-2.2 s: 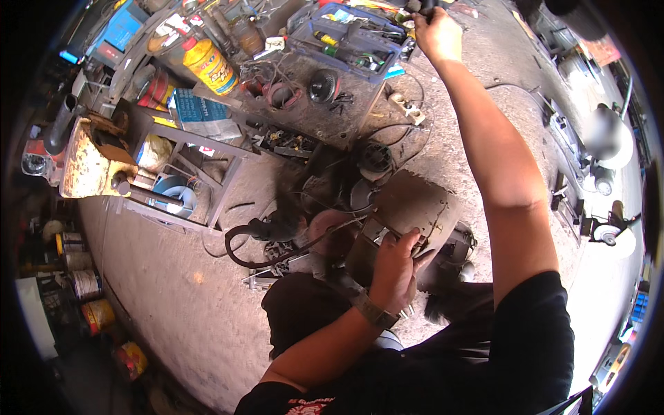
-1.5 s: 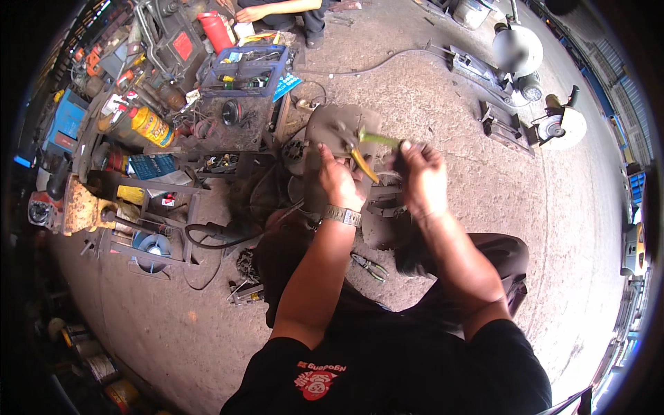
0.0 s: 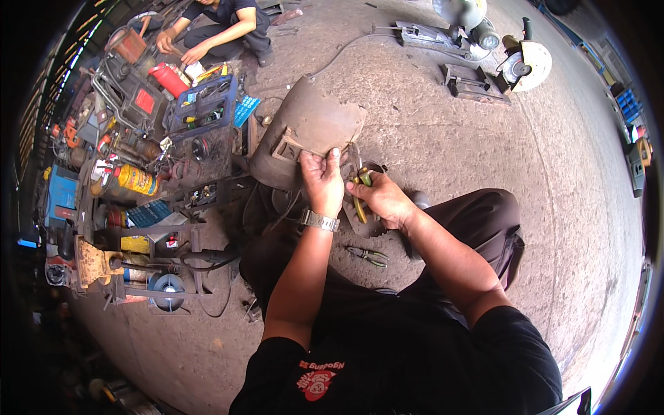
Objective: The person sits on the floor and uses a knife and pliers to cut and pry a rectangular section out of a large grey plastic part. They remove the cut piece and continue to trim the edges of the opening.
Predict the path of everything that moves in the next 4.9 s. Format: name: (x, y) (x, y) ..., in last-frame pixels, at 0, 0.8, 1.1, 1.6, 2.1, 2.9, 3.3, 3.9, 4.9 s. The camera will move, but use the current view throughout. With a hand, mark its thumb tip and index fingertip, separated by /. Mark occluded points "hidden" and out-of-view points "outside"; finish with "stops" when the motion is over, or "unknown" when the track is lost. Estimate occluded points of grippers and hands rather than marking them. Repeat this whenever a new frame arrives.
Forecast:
cracked grey welding mask shell: (309, 130) (287, 137) (303, 125) (320, 125) (322, 125) (324, 125) (318, 123) (318, 134) (337, 132)
yellow-handled pliers: (360, 178) (378, 172) (360, 176) (364, 174) (366, 171) (366, 175) (366, 175) (367, 170) (392, 170)
left hand: (335, 148)/(324, 144) (306, 140)/(294, 148) (318, 143)/(308, 142) (330, 146)/(323, 144) (333, 148)/(323, 142) (335, 147)/(326, 138) (334, 145)/(324, 138) (331, 146)/(323, 133) (286, 139)/(313, 126)
right hand: (348, 181)/(351, 189) (369, 186)/(377, 183) (353, 190)/(359, 190) (354, 186)/(357, 193) (356, 184)/(361, 191) (354, 185)/(356, 192) (354, 183)/(354, 190) (355, 181)/(359, 189) (392, 139)/(381, 152)

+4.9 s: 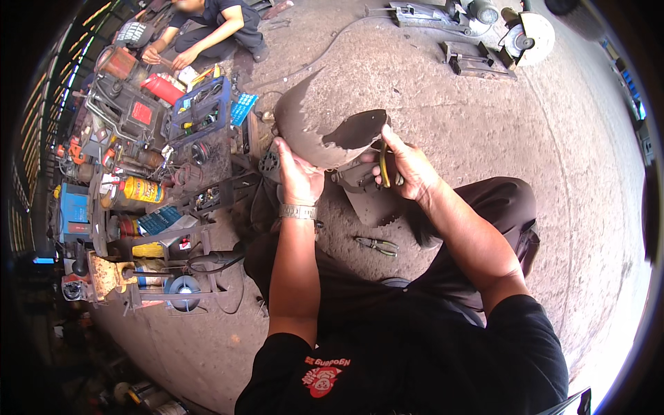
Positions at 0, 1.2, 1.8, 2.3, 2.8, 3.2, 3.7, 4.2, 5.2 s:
cracked grey welding mask shell: (325, 127) (325, 102) (349, 118) (354, 119) (362, 125) (365, 134) (374, 140) (374, 139) (377, 147)
yellow-handled pliers: (386, 161) (400, 121) (366, 126) (357, 142) (359, 146) (357, 158) (366, 156) (361, 155) (374, 173)
left hand: (272, 140)/(301, 122) (308, 150)/(306, 140) (316, 148)/(317, 143) (320, 151)/(323, 141) (324, 148)/(325, 146) (314, 143)/(311, 146) (328, 143)/(326, 149) (321, 140)/(321, 146) (322, 140)/(321, 140)
right hand: (382, 128)/(375, 142) (386, 131)/(392, 124) (383, 124)/(379, 121) (376, 136)/(372, 130) (376, 149)/(371, 139) (376, 162)/(379, 154) (387, 160)/(383, 149) (375, 152)/(368, 137) (357, 174)/(369, 183)

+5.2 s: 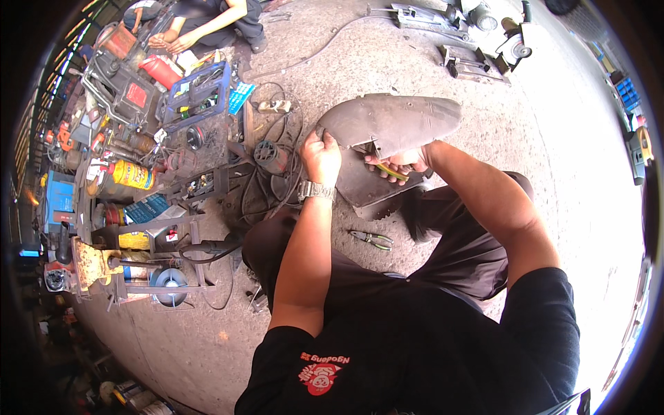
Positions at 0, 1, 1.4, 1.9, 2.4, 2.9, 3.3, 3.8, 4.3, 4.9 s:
cracked grey welding mask shell: (384, 137) (379, 134) (371, 129) (374, 125) (331, 98) (325, 96) (351, 101) (354, 108) (340, 107) (386, 88)
yellow-handled pliers: (380, 163) (364, 147) (359, 148) (365, 144) (429, 140) (376, 133) (391, 119) (413, 118) (398, 116) (469, 75)
left hand: (330, 127)/(328, 127) (323, 122)/(319, 132) (319, 123)/(314, 129) (323, 126)/(315, 134) (324, 135)/(330, 129) (330, 136)/(336, 131) (336, 142)/(356, 158) (340, 145)/(363, 160) (332, 143)/(351, 154) (346, 141)/(358, 174)
right hand: (363, 163)/(373, 172) (383, 157)/(381, 147) (383, 153)/(376, 143) (386, 143)/(375, 135) (406, 147)/(409, 134) (357, 145)/(362, 133) (374, 136)/(372, 123) (394, 126)/(396, 119) (383, 126)/(387, 122) (455, 70)/(453, 71)

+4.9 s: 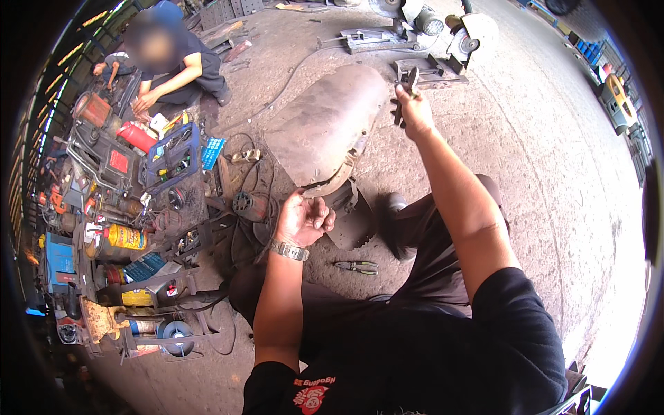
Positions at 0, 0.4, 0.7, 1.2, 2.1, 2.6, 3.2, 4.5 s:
cracked grey welding mask shell: (327, 127) (330, 129) (332, 144) (319, 157) (314, 164) (341, 182) (349, 200) (343, 195)
yellow-handled pliers: (410, 88) (407, 75) (401, 93) (383, 110) (384, 117) (366, 120) (348, 156) (349, 153)
left hand: (301, 184)/(315, 213) (295, 183)/(313, 209) (270, 182)/(283, 179) (252, 174)/(264, 169) (251, 171)/(260, 168) (277, 167)/(287, 174) (288, 168)/(298, 187) (281, 165)/(289, 194)
right hand: (395, 87)/(394, 89) (394, 82)/(389, 85) (384, 102)/(384, 104) (369, 123)/(369, 120) (370, 132)/(370, 128) (361, 137)/(358, 130) (346, 172)/(341, 161) (347, 171)/(337, 157)

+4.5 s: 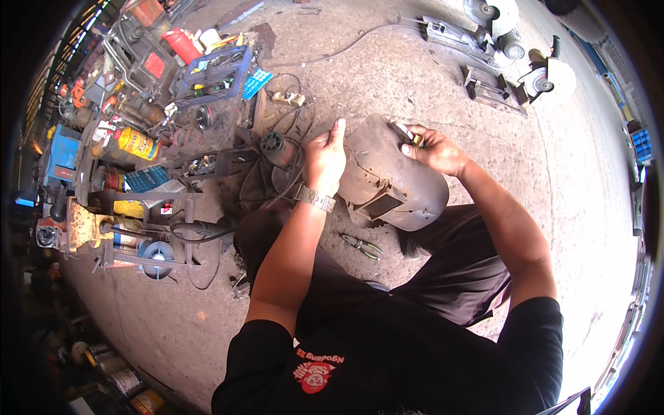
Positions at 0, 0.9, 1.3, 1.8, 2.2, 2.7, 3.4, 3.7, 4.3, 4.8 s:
cracked grey welding mask shell: (388, 174) (394, 166) (394, 168) (400, 167) (400, 166) (399, 160) (374, 121) (380, 117) (397, 117) (393, 116)
yellow-handled pliers: (409, 136) (411, 119) (411, 120) (410, 119) (409, 121) (433, 105) (405, 147) (413, 146) (415, 140) (415, 141)
left hand: (338, 119)/(335, 152) (342, 118)/(341, 148) (348, 118)/(347, 148) (370, 124)/(359, 151) (365, 124)/(358, 148) (345, 117)/(348, 133) (305, 113)/(312, 120) (333, 117)/(332, 112) (352, 127)/(358, 119) (364, 139)/(359, 119)
right hand: (401, 152)/(394, 134) (400, 134)/(402, 110) (400, 135)/(404, 111) (402, 135)/(406, 110) (401, 137)/(403, 116) (423, 115)/(435, 102) (378, 157)/(411, 133) (388, 153)/(416, 131) (392, 149)/(397, 140) (393, 148)/(399, 139)

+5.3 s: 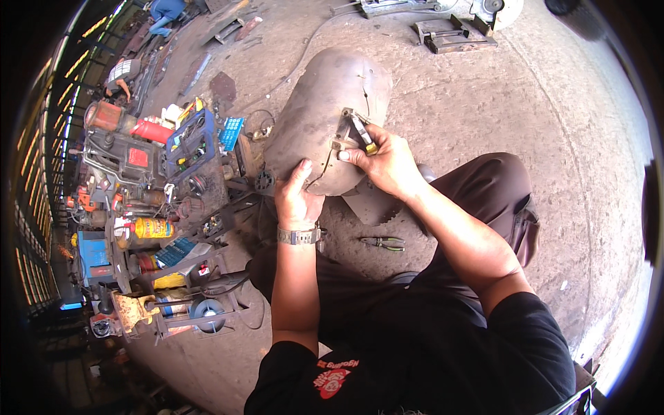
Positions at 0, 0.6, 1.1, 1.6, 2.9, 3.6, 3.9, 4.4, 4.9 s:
cracked grey welding mask shell: (330, 120) (325, 120) (323, 119) (326, 120) (332, 125) (337, 130) stops
left hand: (306, 162)/(300, 138) (305, 164)/(294, 138) (307, 164)/(290, 138) (308, 166)/(294, 140) (313, 169)/(315, 148) (320, 172)/(327, 154) (323, 172)/(327, 153) (325, 172)/(334, 155) (324, 174)/(333, 156)

